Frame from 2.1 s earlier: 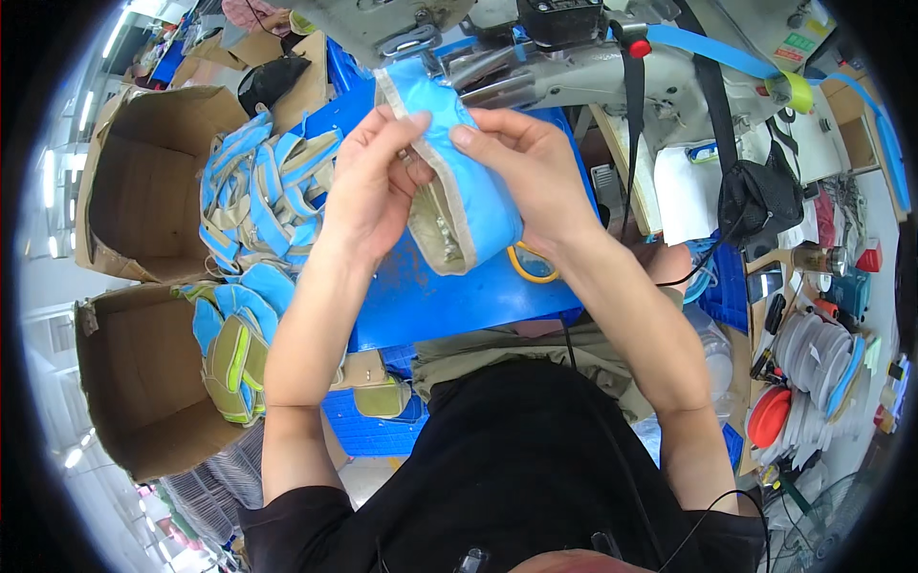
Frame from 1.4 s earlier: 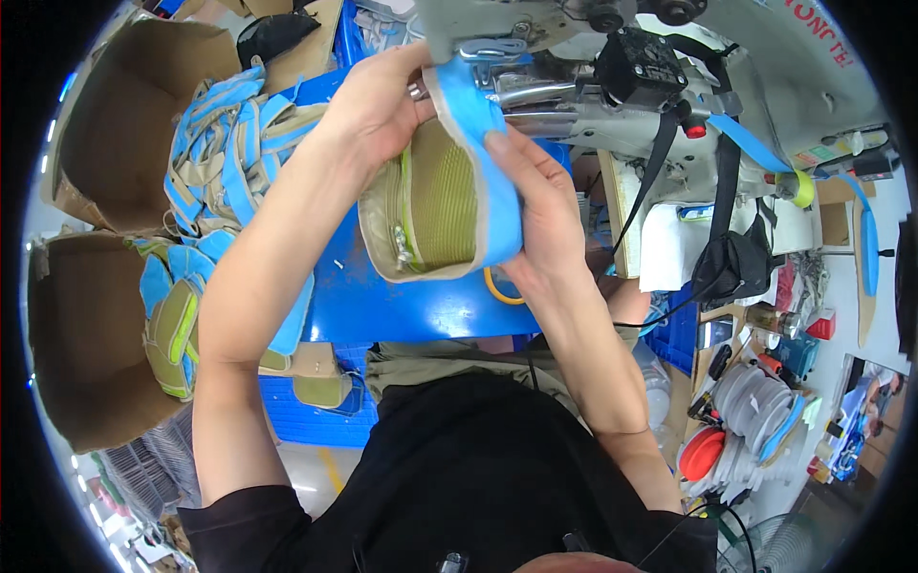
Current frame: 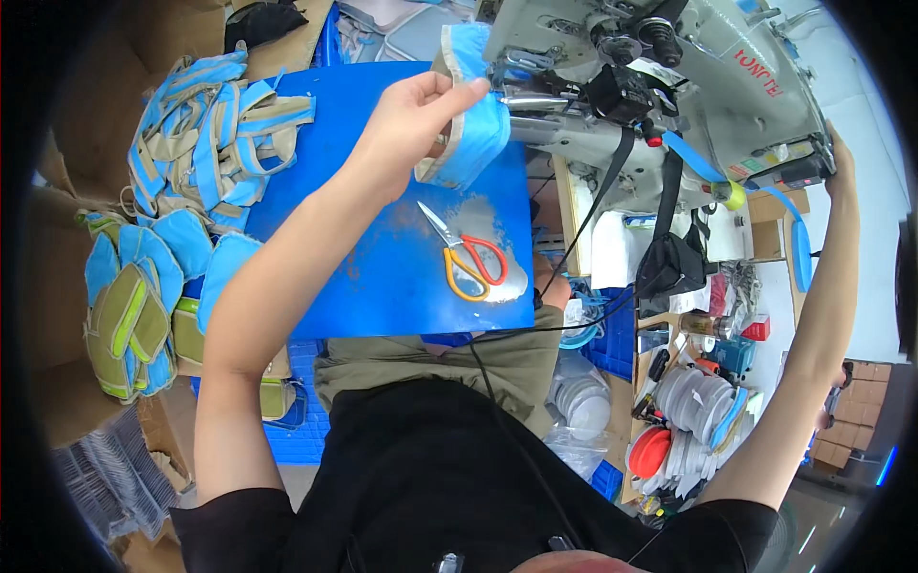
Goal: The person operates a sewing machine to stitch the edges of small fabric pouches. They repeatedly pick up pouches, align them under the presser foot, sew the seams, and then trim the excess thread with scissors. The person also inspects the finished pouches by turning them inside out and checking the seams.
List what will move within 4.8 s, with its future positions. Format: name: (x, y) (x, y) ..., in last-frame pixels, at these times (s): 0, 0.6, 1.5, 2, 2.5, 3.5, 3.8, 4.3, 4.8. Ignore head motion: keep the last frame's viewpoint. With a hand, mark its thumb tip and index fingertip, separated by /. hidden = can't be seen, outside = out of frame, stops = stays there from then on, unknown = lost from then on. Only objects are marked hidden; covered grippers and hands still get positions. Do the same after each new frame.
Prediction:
green and khaki pouch with blue lining: (468, 109) (417, 180) (384, 238) (419, 273) (436, 358) (429, 341) (429, 323) (459, 352) (460, 363)
left hand: (475, 89)/(464, 106) (379, 191)/(385, 183) (330, 218)/(361, 205) (399, 296)/(408, 283) (382, 313)/(399, 298) (364, 327)/(375, 317) (380, 305)/(384, 290) (426, 307)/(438, 294) (411, 345)/(447, 342)
right hand: (825, 122)/(818, 126) (533, 271)/(542, 248) (448, 270)/(465, 236) (464, 292)/(463, 255) (449, 313)/(458, 321) (482, 305)/(477, 313) (480, 315)/(480, 313) (497, 313)/(473, 332) (512, 311)/(511, 337)

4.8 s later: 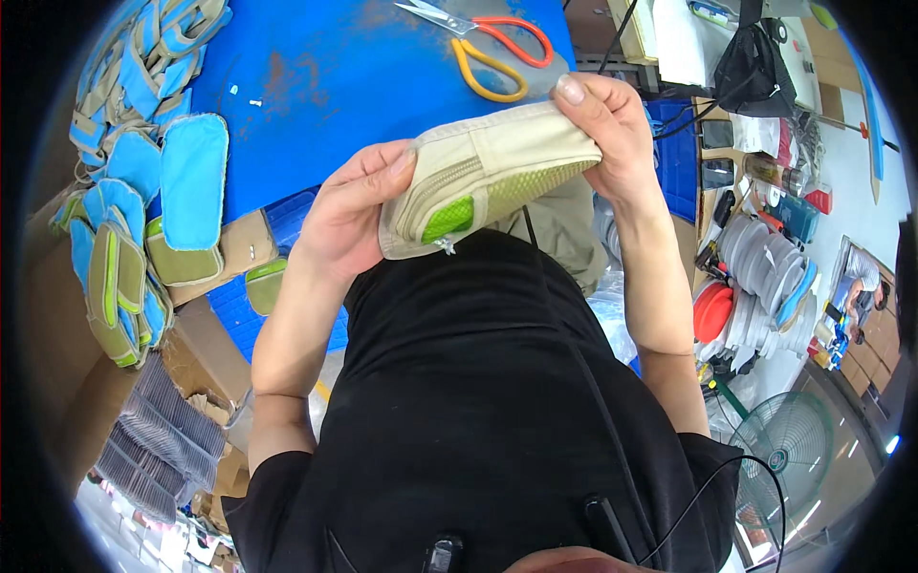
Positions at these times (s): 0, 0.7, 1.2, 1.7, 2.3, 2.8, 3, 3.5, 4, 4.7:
green and khaki pouch with blue lining: (485, 175) (472, 168) (469, 168) (476, 163) (459, 136) (460, 143) (470, 142) (480, 118) (420, 94) hidden
left hand: (397, 154)/(461, 145) (445, 220)/(472, 155) (406, 218)/(453, 153) (452, 72)/(485, 103) (369, 123)/(377, 119) (327, 149)/(377, 128) (311, 146)/(379, 118) (312, 117)/(373, 89) (289, 108)/(290, 75) outside
right hand: (564, 84)/(566, 130) (538, 88)/(538, 136) (539, 103)/(546, 146) (509, 58)/(492, 101) (539, 43)/(500, 55) (570, 55)/(533, 54) (579, 56)/(545, 54) (572, 52)/(532, 46) (540, 60)/(548, 55) (531, 95)/(541, 35)

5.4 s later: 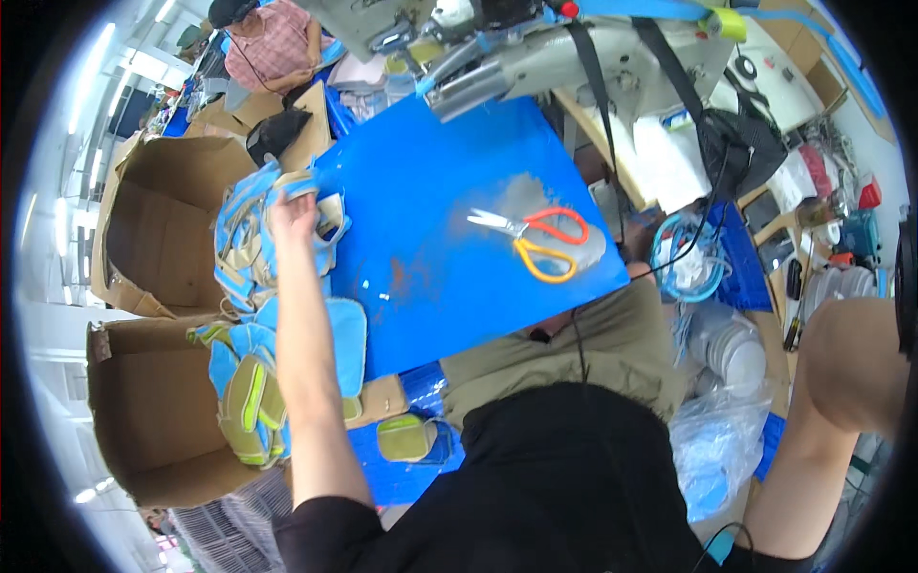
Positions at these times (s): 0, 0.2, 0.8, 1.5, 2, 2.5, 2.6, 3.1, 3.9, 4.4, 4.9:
blue and khaki zippered fabric loop: (294, 189) (273, 177) (201, 202) (393, 270) (434, 262) (460, 300) (462, 294) (457, 293) (456, 321) (468, 330) (475, 329)
left hand: (287, 181)/(298, 173) (241, 185)/(247, 177) (169, 217)/(163, 202) (294, 231)/(306, 210) (358, 242)/(392, 213) (383, 269)/(400, 239) (381, 268)/(398, 239) (367, 272)/(382, 242) (421, 348)/(437, 350) (477, 358)/(470, 330) (474, 349)/(467, 340)

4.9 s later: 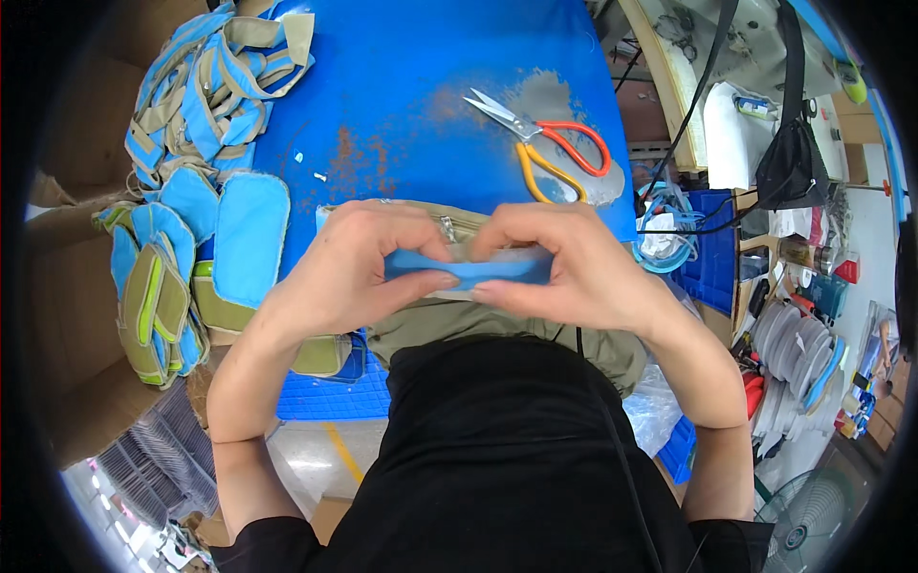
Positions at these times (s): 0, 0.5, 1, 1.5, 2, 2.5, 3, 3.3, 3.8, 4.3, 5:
blue and khaki zippered fabric loop: (452, 255) (450, 258) (439, 274) (461, 258) (476, 248) (466, 260) (472, 259) (472, 260) (469, 269) (459, 280) (444, 280)
left hand: (443, 282)/(436, 267) (434, 269)/(414, 264) (419, 269)/(423, 237) (356, 256)/(361, 221) (368, 254)/(369, 225) (384, 254)/(394, 232) (391, 256)/(395, 234) (392, 256)/(396, 235) (422, 274)/(439, 252) (437, 277)/(457, 254) (408, 276)/(428, 251)
right hand: (492, 281)/(502, 268) (489, 274)/(514, 270) (480, 288)/(480, 274) (533, 304)/(535, 267) (537, 313)/(541, 271) (535, 301)/(514, 246) (532, 317)/(516, 262) (529, 318)/(525, 288) (503, 309)/(517, 295) (486, 308)/(485, 294) (486, 299)/(484, 248)

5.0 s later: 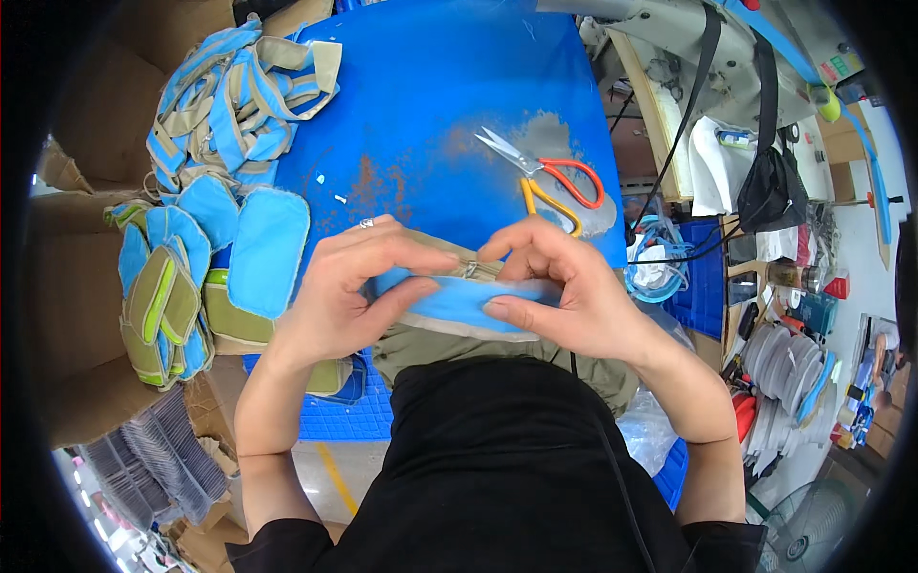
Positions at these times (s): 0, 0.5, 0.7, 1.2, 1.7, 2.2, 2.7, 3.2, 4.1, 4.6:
blue and khaki zippered fabric loop: (459, 291) (458, 289) (457, 290) (455, 291) (453, 290) (444, 289) (450, 279) (431, 279) (426, 292) (458, 269)
rounded blue-lined fabric panel: (268, 252) (268, 252) (268, 252) (268, 252) (268, 252) (268, 252) (268, 252) (256, 215) (390, 228) (438, 166)
left hand: (427, 287)/(448, 265) (427, 283)/(444, 262) (428, 286)/(445, 263) (434, 284)/(457, 258) (427, 289)/(445, 244) (417, 287)/(425, 244) (401, 259)/(392, 238) (248, 283)/(238, 263) (332, 240)/(331, 223) (428, 196)/(460, 215)
right hand: (495, 309)/(494, 265) (485, 305)/(515, 308) (482, 297)/(499, 300) (486, 309)/(480, 300) (487, 301)/(486, 298) (482, 292)/(490, 292) (504, 285)/(507, 276) (510, 303)/(498, 298) (483, 264)/(480, 252) (500, 250)/(497, 241)

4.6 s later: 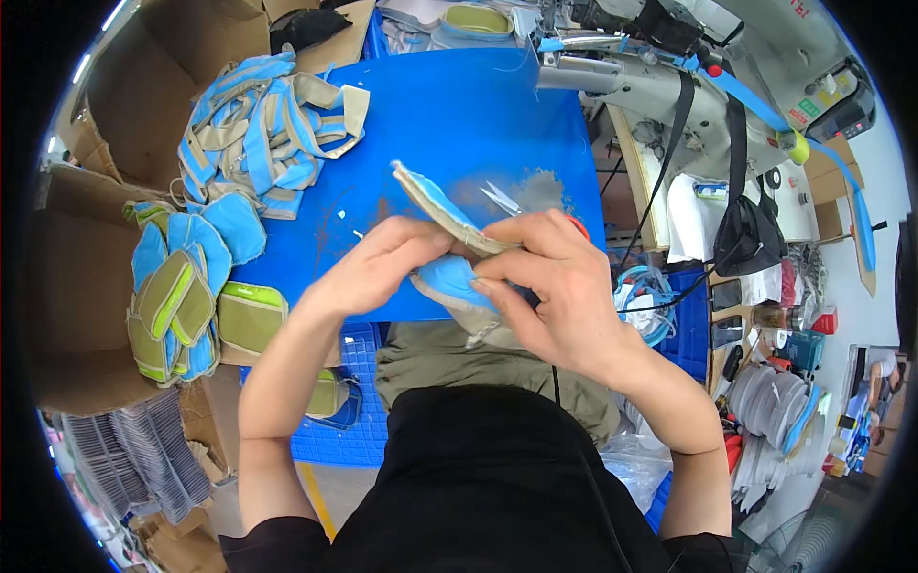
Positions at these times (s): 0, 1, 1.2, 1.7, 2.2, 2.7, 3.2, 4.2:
blue and khaki zippered fabric loop: (462, 298) (467, 319) (467, 334) (476, 372) (478, 325) (482, 177) (490, 121) (481, 125)
rounded blue-lined fabric panel: (452, 215) (473, 276) (475, 289) (482, 327) (485, 277) (569, 256) (551, 204) (536, 202)
left hand: (443, 238)/(466, 256) (434, 284)/(422, 282) (440, 300)/(422, 299) (446, 341)/(427, 343) (445, 279)/(426, 278) (488, 110)/(470, 92) (512, 51)/(506, 44) outside
right hand: (496, 285)/(494, 277) (505, 310)/(515, 305) (510, 323)/(531, 327) (524, 363)/(557, 367) (531, 314)/(568, 319) (532, 170)/(508, 161) (541, 103)/(518, 102) (555, 76)/(531, 77)

